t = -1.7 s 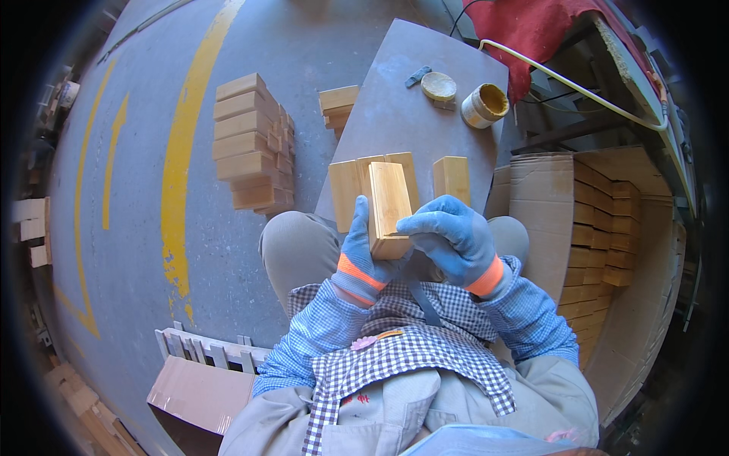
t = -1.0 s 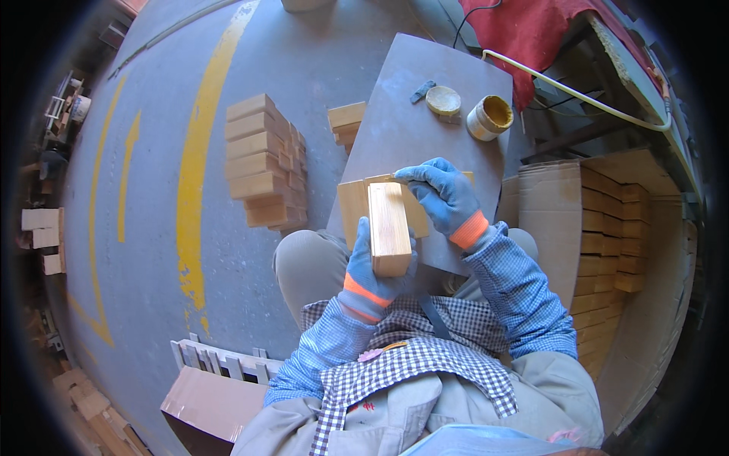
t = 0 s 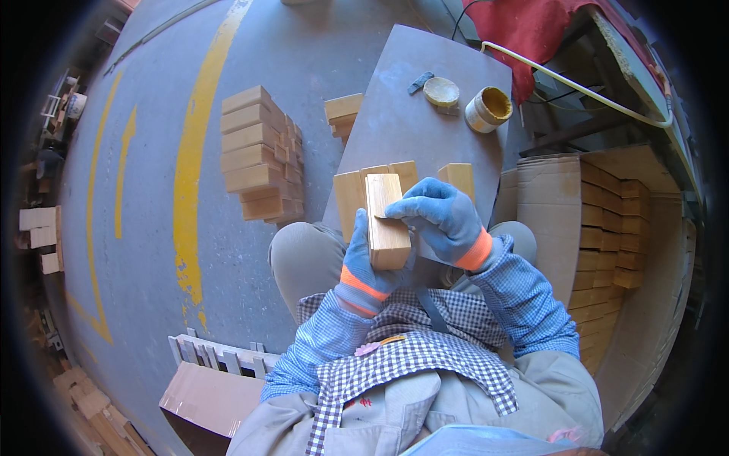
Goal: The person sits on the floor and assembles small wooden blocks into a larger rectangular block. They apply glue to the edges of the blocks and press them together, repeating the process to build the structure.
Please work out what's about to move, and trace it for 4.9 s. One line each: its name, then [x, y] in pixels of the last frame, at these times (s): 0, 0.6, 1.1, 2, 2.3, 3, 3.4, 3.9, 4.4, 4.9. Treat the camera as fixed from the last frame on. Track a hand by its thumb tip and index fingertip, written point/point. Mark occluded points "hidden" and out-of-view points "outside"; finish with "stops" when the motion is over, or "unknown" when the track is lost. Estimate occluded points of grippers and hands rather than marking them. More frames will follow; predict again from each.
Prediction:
wooden block: [387, 219] [387, 218] [387, 218] [388, 219] [389, 221] [403, 224] [407, 255] [397, 265] [303, 135] [330, 105]
putty knife: [384, 217] [385, 253] [383, 233] [388, 246] [387, 181] [429, 178] [442, 209] [430, 221] [515, 169] [530, 160]
left hand: [357, 215]/[387, 212] [355, 214]/[390, 212] [354, 214]/[390, 214] [354, 216]/[391, 213] [357, 216]/[389, 212] [367, 219]/[403, 213] [381, 265]/[395, 212] [369, 277]/[396, 221] [306, 148]/[282, 123] [330, 98]/[312, 108]
right hand: [405, 222]/[393, 212] [412, 246]/[395, 241] [405, 251]/[392, 233] [415, 244]/[399, 234] [412, 186]/[397, 176] [441, 186]/[428, 185] [450, 221]/[434, 226] [438, 232]/[425, 235] [518, 178]/[510, 178] [535, 167]/[529, 165]

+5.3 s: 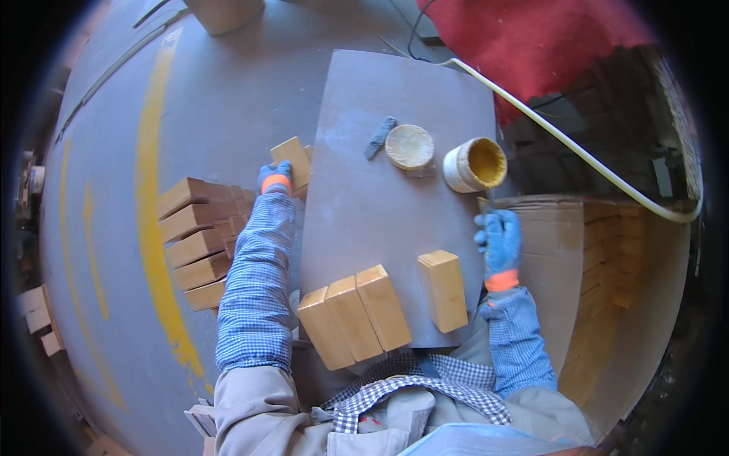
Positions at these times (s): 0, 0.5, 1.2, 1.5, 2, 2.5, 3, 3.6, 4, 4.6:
putty knife: [484, 209] [446, 212] stops
wooden block: [325, 331] [325, 331] [331, 329] [337, 332] [339, 336] [335, 339] [321, 337] [323, 340] [322, 340] [328, 343]
wooden block: [353, 319] [353, 319] [362, 319] [367, 321] [370, 322] [367, 323] [354, 314] stops
wooden block: [383, 308] [383, 308] [392, 307] [399, 311] [401, 313] [401, 316] [387, 308] [388, 309] stops
wooden block: [443, 291] [443, 291] [420, 294] [427, 297] [429, 299] [429, 301] [420, 293] [422, 296] [422, 297] [427, 300]
left hand: [289, 160]/[279, 168] [274, 285]/[269, 272] [316, 297]/[320, 281] [301, 307]/[330, 286] [288, 319]/[333, 291] [335, 313]/[322, 282] [350, 318]/[297, 303] [352, 316]/[299, 308] [353, 316]/[298, 311] [357, 318]/[304, 315]
right hand: [492, 217]/[488, 217] [460, 252]/[461, 232] [420, 253]/[409, 250] [425, 239]/[412, 241] [431, 239]/[419, 240] [417, 268]/[416, 256] [403, 285]/[419, 250] [403, 285]/[421, 251] stops

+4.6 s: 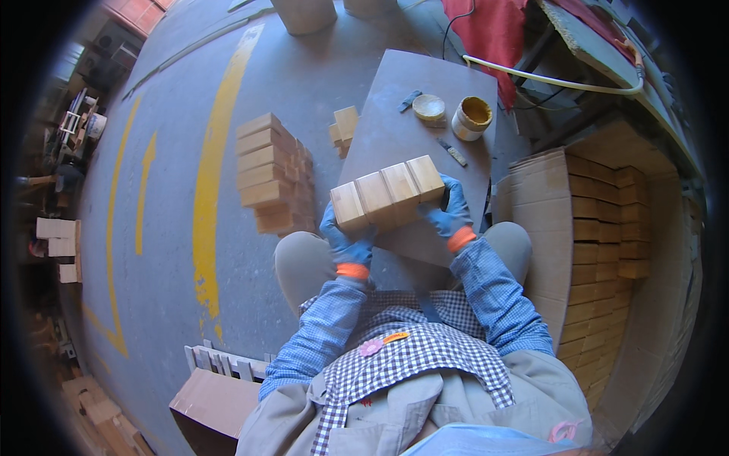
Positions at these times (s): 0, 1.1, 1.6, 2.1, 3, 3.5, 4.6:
putty knife: [452, 153] [450, 151] [459, 145] [482, 112] [493, 144] [364, 162] [360, 176]
wooden block: [375, 199] [380, 211] [374, 213] [367, 202] [366, 182] [365, 180] hidden
left hand: [375, 225]/[335, 206] [378, 242]/[363, 188] [385, 237]/[363, 189] [381, 231]/[355, 179] [378, 210]/[346, 160] [378, 205]/[343, 161] unknown
right hand: [417, 206]/[434, 179] [461, 156]/[467, 144] [456, 150]/[457, 146] [491, 114]/[491, 110] [497, 139]/[494, 141] [390, 167]/[368, 152] [386, 174]/[364, 167]

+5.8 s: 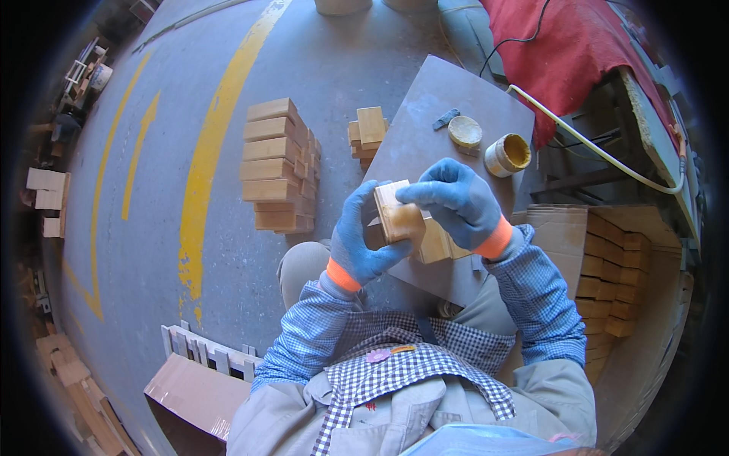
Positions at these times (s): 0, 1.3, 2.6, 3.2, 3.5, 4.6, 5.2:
putty knife: [400, 202] [400, 201] [497, 160] [473, 198] stops
wooden block: [399, 211] [399, 212] [398, 212] [395, 216] [397, 224] [372, 240] [393, 245]
wooden block: [459, 249] [459, 249] [459, 249] [459, 249] [460, 233] stops
left hand: [403, 245]/[377, 184] [405, 247]/[378, 184] [405, 244]/[377, 187] [402, 251]/[377, 190] [404, 258]/[377, 193] [388, 272]/[365, 211] [388, 264]/[388, 221]
right hand: [424, 206]/[404, 197] [425, 202]/[404, 192] [507, 169]/[503, 155] [482, 203]/[494, 181] [438, 245]/[464, 198] [402, 297]/[410, 274] [412, 287]/[420, 266]

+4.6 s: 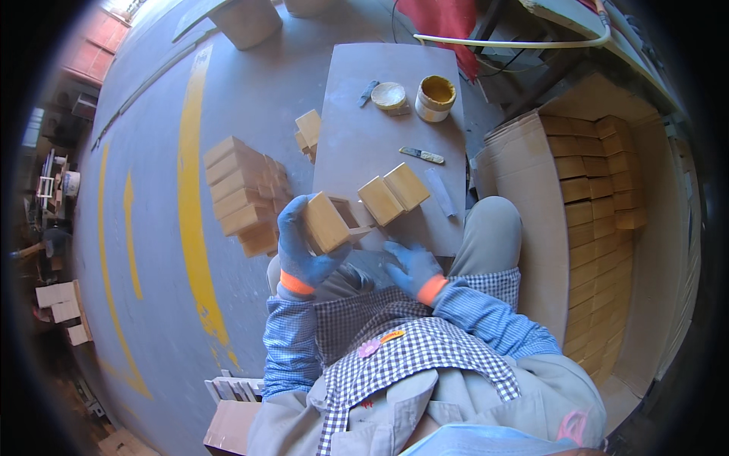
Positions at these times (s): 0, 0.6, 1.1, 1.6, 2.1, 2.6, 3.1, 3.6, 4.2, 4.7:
wooden block: hidden hidden [331, 231] [339, 233] [345, 237] [342, 237] [339, 236] [341, 213] [335, 210] [335, 210]
wooden block: [326, 223] [352, 222] [357, 214] [365, 215] [374, 220] [372, 220] [369, 222] [374, 203] [365, 199] [353, 154]
wooden block: [380, 201] [380, 201] [382, 199] [388, 201] [400, 206] [398, 207] [395, 209] [400, 198] [396, 200] [393, 203]
wooden block: [407, 186] [407, 186] [408, 186] [412, 186] [424, 192] [421, 195] [416, 197] [415, 188] [399, 191] [399, 191]
left hand: [354, 247]/[308, 200] [358, 241]/[337, 201] [328, 245]/[326, 230] [328, 254]/[332, 229] [335, 256]/[333, 234] [336, 259]/[335, 234] [334, 252]/[340, 229] [328, 217]/[337, 213] [316, 222]/[325, 216] [293, 188]/[307, 182]
right hand: [388, 268]/[389, 245] [390, 255]/[388, 233] [431, 183]/[418, 181] [440, 186]/[422, 171] [453, 200]/[433, 180] [453, 201]/[434, 179] [447, 199]/[429, 182] [421, 176]/[432, 177] [373, 217]/[354, 170] [359, 171]/[346, 129]

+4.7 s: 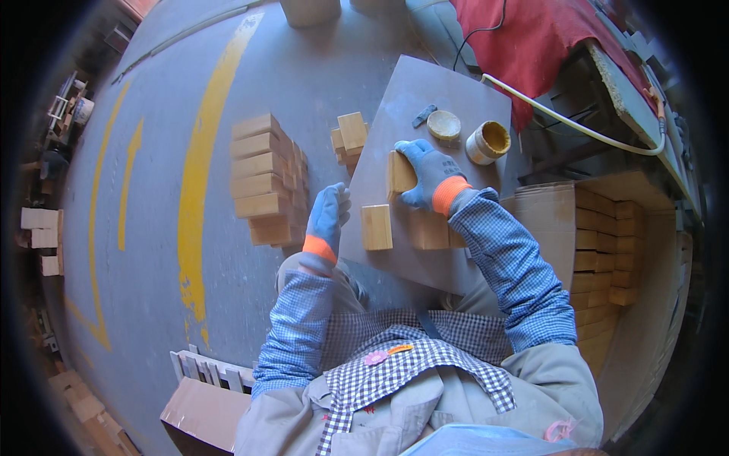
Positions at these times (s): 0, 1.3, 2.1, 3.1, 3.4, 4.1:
putty knife: hidden hidden [461, 194] [350, 154] [343, 156] [344, 169]
wooden block: [401, 174] [358, 150] [340, 158] [353, 164] stops
left hand: [329, 190]/[341, 186] [335, 149]/[360, 130] [309, 148]/[340, 139] [319, 145]/[357, 136] stops
right hand: [403, 193]/[401, 147] [380, 186]/[371, 149] [480, 200]/[484, 190] [364, 167]/[350, 153] [362, 167]/[350, 154] [367, 178]/[354, 168]

